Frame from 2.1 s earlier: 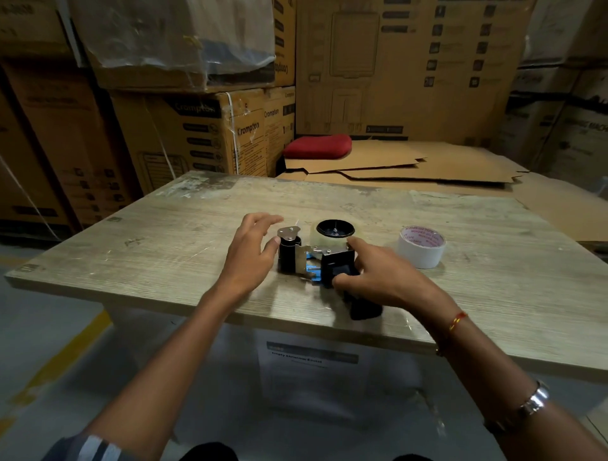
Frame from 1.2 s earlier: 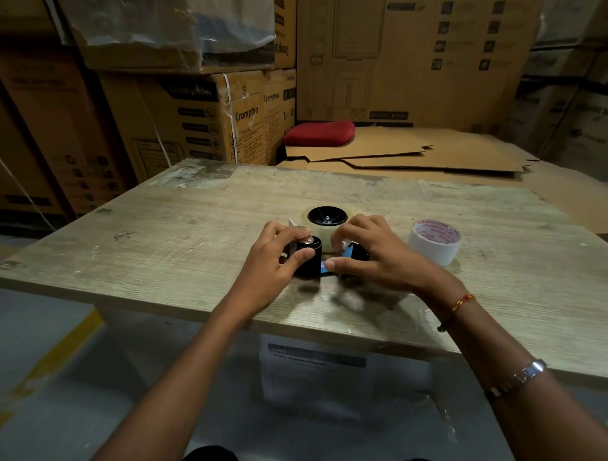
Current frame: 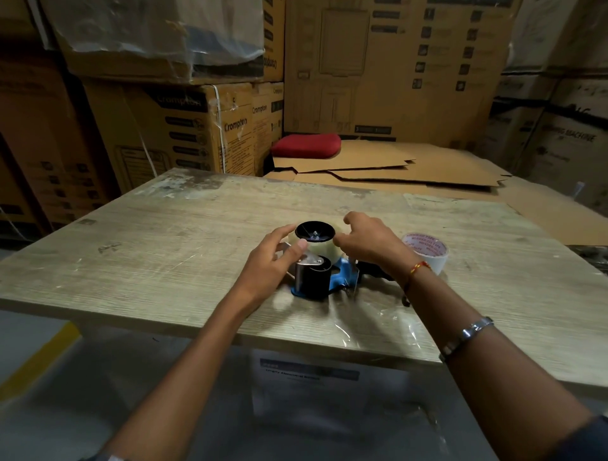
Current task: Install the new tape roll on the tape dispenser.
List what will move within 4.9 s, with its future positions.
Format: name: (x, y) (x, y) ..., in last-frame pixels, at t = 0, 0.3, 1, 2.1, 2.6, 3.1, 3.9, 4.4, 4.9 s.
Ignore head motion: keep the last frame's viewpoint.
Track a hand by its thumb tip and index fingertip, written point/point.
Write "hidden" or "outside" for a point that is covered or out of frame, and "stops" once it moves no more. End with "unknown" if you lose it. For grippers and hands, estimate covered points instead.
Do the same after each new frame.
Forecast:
left hand: (305, 240)/(300, 225) (302, 241)/(301, 232) (303, 242)/(302, 229) (307, 248)/(313, 237) (303, 244)/(307, 244) (297, 245)/(301, 230) (298, 244)/(302, 230) (298, 244)/(301, 231) (298, 240)/(306, 226)
right hand: (335, 235)/(344, 223) (336, 246)/(336, 222) (328, 250)/(333, 211) (341, 245)/(341, 244) (337, 249)/(339, 249) (334, 262)/(340, 272) (338, 255)/(332, 235) (334, 266)/(323, 245) (337, 280)/(326, 237)

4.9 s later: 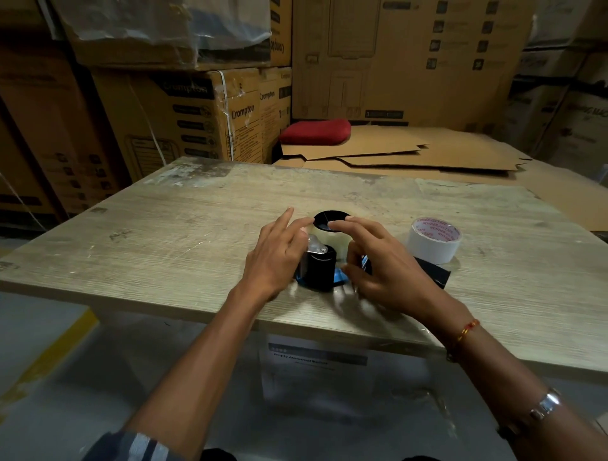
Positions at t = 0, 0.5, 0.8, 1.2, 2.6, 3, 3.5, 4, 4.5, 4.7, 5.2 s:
blue and black tape dispenser with clear tape roll: (337, 259) (339, 257) (336, 260) (338, 259) (329, 256) (327, 255) (325, 251) stops
left hand: (303, 225)/(313, 211) (303, 224)/(304, 204) (324, 270)/(310, 276) (327, 290)/(320, 291) (304, 266)/(301, 272) (301, 263)/(298, 272) (294, 268)/(292, 275) (279, 272)/(275, 280) (260, 254)/(255, 260) (267, 245)/(265, 251) (274, 244)/(288, 243)
right hand: (344, 265)/(332, 221) (332, 269)/(326, 220) (332, 266)/(327, 221) (331, 260)/(328, 221) (336, 276)/(334, 238) (340, 272)/(336, 236) (343, 262)/(334, 227) (341, 265)/(332, 230) (341, 266)/(329, 229) (340, 266)/(329, 230) (339, 266)/(325, 227)

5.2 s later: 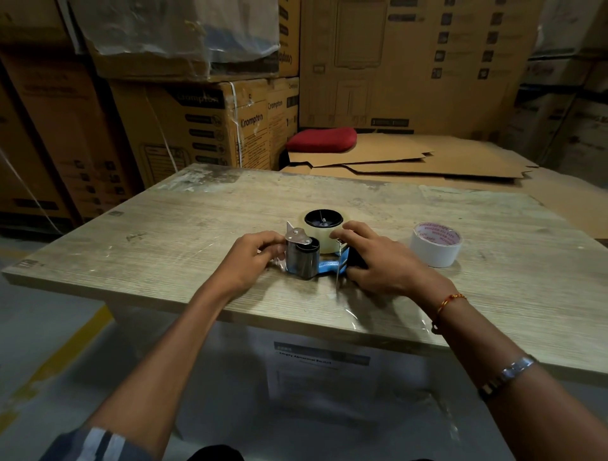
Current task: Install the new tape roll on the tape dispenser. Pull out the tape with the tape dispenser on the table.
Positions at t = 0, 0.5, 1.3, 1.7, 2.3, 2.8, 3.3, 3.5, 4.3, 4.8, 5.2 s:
blue and black tape dispenser with clear tape roll: (328, 253) (324, 254) (333, 254) (333, 232) (335, 160) (376, 120) (397, 65) (377, 81) (452, 175) (463, 191) (441, 274)
left hand: (281, 246)/(294, 245) (281, 251)/(291, 255) (278, 244)/(292, 247) (288, 211)/(297, 214) (283, 143)/(281, 142) (319, 60)/(334, 94) (331, 44)/(345, 80) (325, 63)/(342, 86) (370, 214)/(354, 263) (392, 242)/(396, 241) (384, 280)/(382, 288)
right hand: (342, 268)/(330, 231) (334, 260)/(331, 239) (347, 258)/(366, 280) (344, 236)/(340, 259) (351, 152)/(338, 182) (393, 114)/(379, 153) (402, 79)/(412, 93) (379, 92)/(398, 108) (436, 190)/(456, 208) (448, 224)/(478, 219) (419, 315)/(451, 316)

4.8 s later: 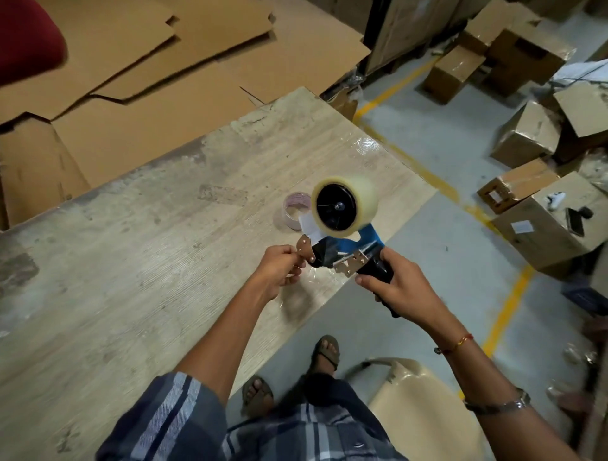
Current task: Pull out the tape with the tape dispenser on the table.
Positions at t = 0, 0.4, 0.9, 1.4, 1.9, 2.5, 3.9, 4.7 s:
blue and black tape dispenser with clear tape roll: (347, 242) (346, 273) (335, 288) (339, 304) (338, 300) (339, 299) (357, 311) (340, 298)
left hand: (302, 260)/(305, 260) (302, 273)/(305, 279) (298, 279)/(294, 272) (311, 277)/(282, 242) (306, 271)/(286, 242) (309, 276)/(287, 243) (323, 305)/(328, 290) (308, 272)/(308, 277)
right hand: (357, 277)/(368, 267) (356, 309)/(365, 297) (353, 322)/(357, 304) (354, 335)/(354, 327) (353, 333)/(356, 326) (362, 335)/(363, 327) (376, 346)/(380, 338) (351, 331)/(354, 326)

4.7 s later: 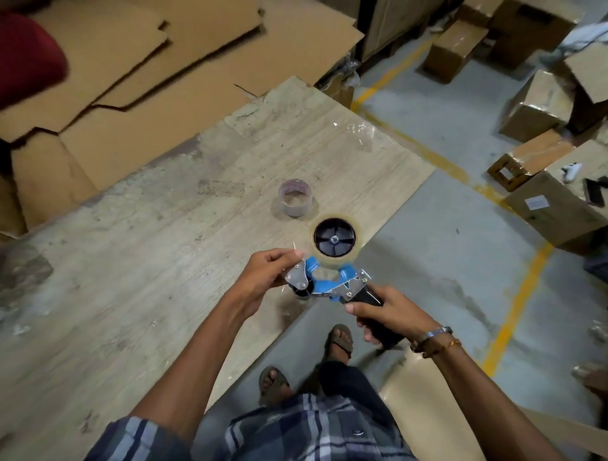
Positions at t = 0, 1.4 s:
blue and black tape dispenser with clear tape roll: (335, 277) (230, 243)
left hand: (302, 253)/(303, 258) (209, 262)/(205, 267)
right hand: (346, 307)/(351, 303) (255, 233)/(243, 219)

